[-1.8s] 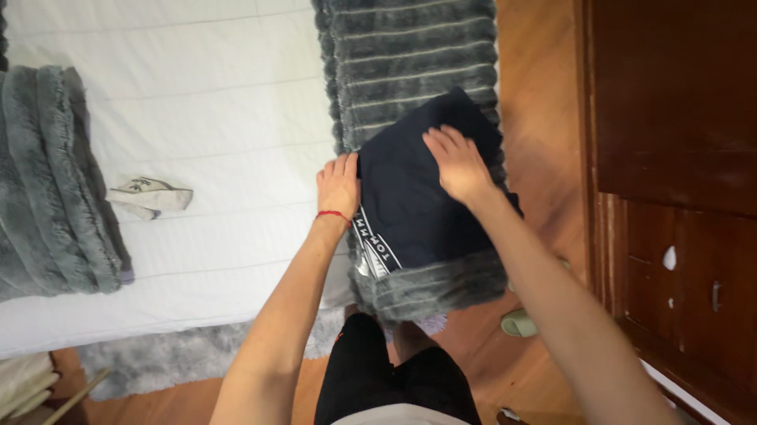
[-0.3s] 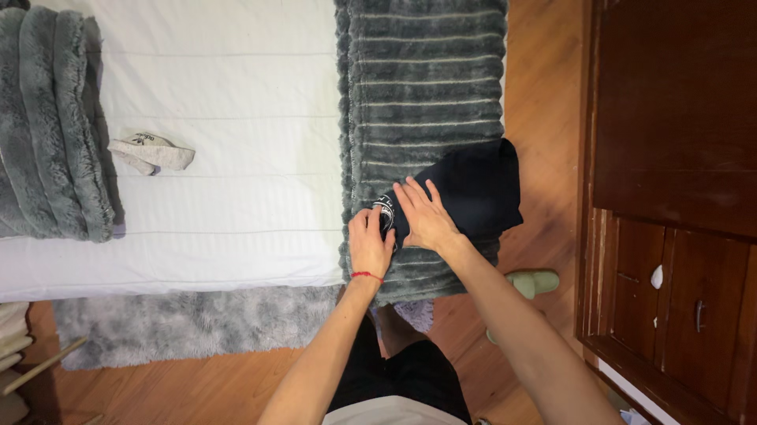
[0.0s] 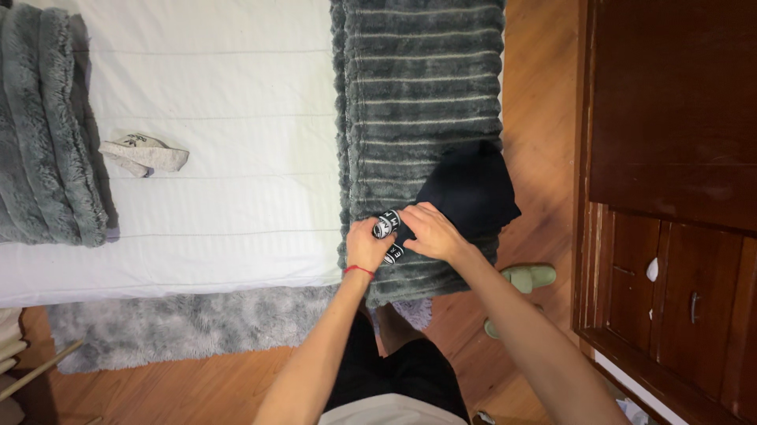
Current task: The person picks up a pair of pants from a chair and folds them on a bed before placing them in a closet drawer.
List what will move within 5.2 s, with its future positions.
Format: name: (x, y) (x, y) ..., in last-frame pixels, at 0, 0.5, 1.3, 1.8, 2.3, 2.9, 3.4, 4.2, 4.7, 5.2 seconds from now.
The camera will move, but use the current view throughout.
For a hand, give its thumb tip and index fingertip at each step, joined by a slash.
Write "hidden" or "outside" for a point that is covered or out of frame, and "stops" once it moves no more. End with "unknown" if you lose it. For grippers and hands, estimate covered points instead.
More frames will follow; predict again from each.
navy boxer briefs with lettered waistband: (450, 201) (376, 215) (396, 199) (385, 184) (415, 191) (555, 309) outside outside outside outside
left hand: (393, 234)/(379, 221) (334, 200)/(325, 197) (385, 206)/(383, 192) (375, 197)/(375, 195) (384, 155)/(390, 146) (549, 287)/(555, 287) outside outside outside outside
right hand: (405, 246)/(395, 214) (431, 237)/(426, 209) (413, 226)/(417, 216) (369, 212)/(368, 200) (439, 201)/(431, 190) (599, 308)/(604, 298) outside outside outside outside

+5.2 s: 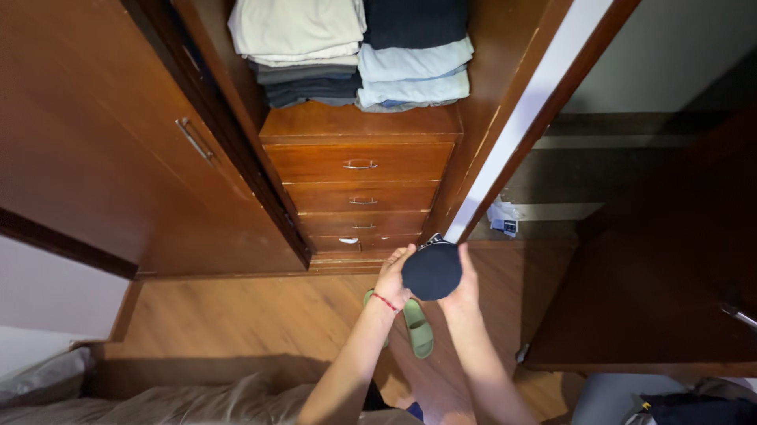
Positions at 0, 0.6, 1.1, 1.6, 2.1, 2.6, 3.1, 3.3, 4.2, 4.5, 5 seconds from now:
navy boxer briefs with lettered waistband: (432, 270) (409, 229) (402, 202) (435, 226) (435, 258) (423, 254) (391, 242) (393, 224) hidden hidden hidden
wooden drawer with metal handle: (360, 163) (360, 163) (360, 163) (356, 175) (350, 204) (353, 224) (350, 216) (349, 199) (357, 141) (357, 141) hidden
left hand: (409, 244)/(412, 252) (414, 238)/(417, 219) (393, 183)/(394, 176) (368, 200)/(370, 176) (396, 244)/(395, 242) (414, 266)/(417, 245) (408, 246)/(398, 240) (409, 220)/(398, 213) (413, 222)/(414, 214) (497, 310)/(502, 302) outside
right hand: (464, 245)/(443, 240) (443, 202)/(430, 195) (407, 195)/(413, 195) (450, 225)/(448, 222) (445, 246)/(454, 244) (442, 250)/(433, 251) (414, 270)/(405, 290) (403, 246)/(408, 255) (435, 226)/(444, 215) (530, 330)/(546, 319) outside

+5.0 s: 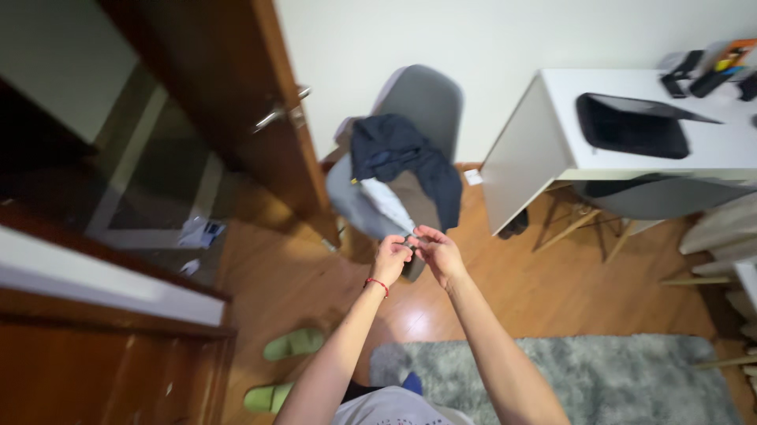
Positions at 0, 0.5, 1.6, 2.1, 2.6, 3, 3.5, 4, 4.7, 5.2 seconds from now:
navy pants: (402, 156) (402, 156) (413, 161) (526, 149) (607, 259) (629, 357) (645, 349) (655, 301) (626, 282) (579, 305)
left hand: (405, 251)/(403, 242) (453, 221)/(451, 218) (407, 156)/(407, 158) (536, 131)/(544, 135) (664, 263)/(668, 264) (693, 349)/(677, 340) (742, 339)/(716, 332) (708, 281)/(694, 283) (707, 284)/(723, 269) (643, 273)/(606, 272)
right hand: (425, 247)/(421, 229) (467, 221)/(463, 212) (466, 210)/(464, 210) (528, 168)/(549, 149) (682, 288)/(696, 280) (685, 336)/(688, 326) (675, 394)/(675, 385) (753, 386)/outside (651, 308)/(637, 304) (649, 294)/(635, 283)

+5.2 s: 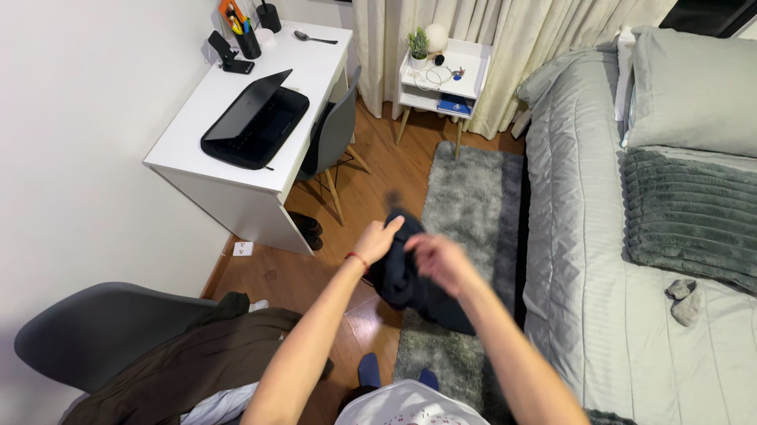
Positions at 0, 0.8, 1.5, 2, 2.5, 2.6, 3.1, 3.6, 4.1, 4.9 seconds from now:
navy pants: (410, 277) (388, 285) (408, 276) (435, 287) (403, 259) (405, 256) (504, 272) (619, 305) (593, 286) (613, 262)
left hand: (400, 219)/(389, 238) (425, 255)/(412, 255) (452, 290)/(438, 282) (460, 262)/(458, 263) (447, 228)/(439, 232) (459, 230)/(450, 236) (526, 229)/(522, 235) (648, 270)/(631, 266) (630, 345)/(610, 328) (547, 261)/(567, 232)
right hand: (423, 243)/(410, 247) (413, 255)/(412, 258) (435, 267)/(439, 269) (430, 254)/(434, 256) (472, 261)/(471, 256) (487, 276)/(490, 269) (628, 405)/(631, 403) (677, 322)/(640, 320) (620, 266)/(612, 263) (724, 206)/(728, 202)

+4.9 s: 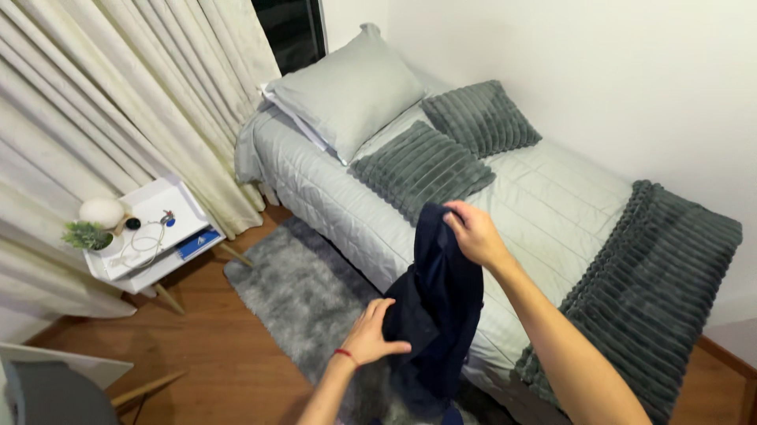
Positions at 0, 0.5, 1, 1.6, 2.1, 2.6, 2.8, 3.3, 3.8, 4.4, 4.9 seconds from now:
navy pants: (438, 301) (427, 247) (443, 240) (442, 286) (445, 293) (449, 295) (444, 299) (440, 287) (429, 305) (425, 316) (423, 305)
left hand: (403, 336)/(390, 295) (453, 287)/(420, 251) (421, 242)/(412, 230) (432, 208)/(429, 214) (433, 226)/(433, 225) (435, 231)/(436, 226) (437, 233)/(438, 230) (426, 239)/(436, 227) (439, 251)/(449, 243) (431, 256)/(442, 244) (421, 255)/(427, 246)
right hand: (445, 213)/(443, 205) (434, 173)/(436, 185) (453, 169)/(454, 167) (448, 223)/(442, 215) (445, 225)/(442, 216) (444, 235)/(435, 223) (443, 232)/(438, 223) (444, 239)/(435, 242) (435, 249)/(433, 250) (426, 261)/(421, 264) (431, 249)/(432, 238)

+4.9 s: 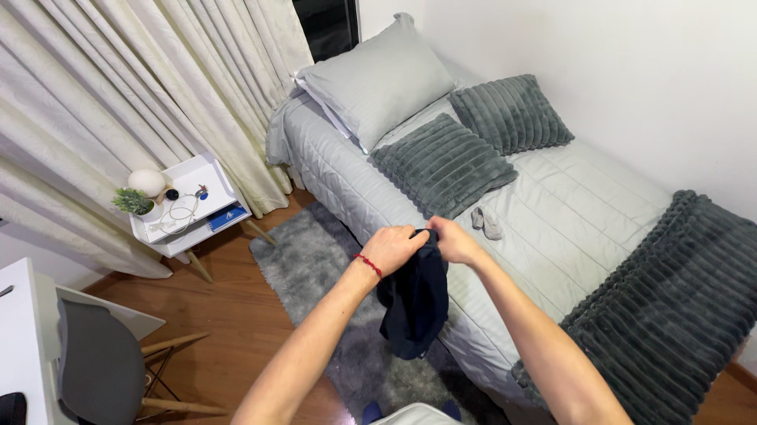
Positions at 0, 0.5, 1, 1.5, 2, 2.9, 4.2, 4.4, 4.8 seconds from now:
navy pants: (414, 295) (417, 296) (409, 264) (425, 230) (444, 257) (472, 314) (592, 299) (612, 238) (569, 275)
left hand: (413, 246)/(420, 238) (413, 248)/(417, 244) (403, 197)/(401, 183) (364, 194)/(356, 180) (397, 192)/(392, 205) (450, 236)/(459, 249) (548, 194)/(543, 197) (574, 128)/(547, 115) (511, 285)/(508, 290)
right hand: (430, 243)/(432, 233) (440, 236)/(450, 228) (417, 269)/(440, 239) (545, 197)/(544, 184) (507, 252)/(508, 229) outside/(534, 350) outside outside (581, 363)/(588, 361)

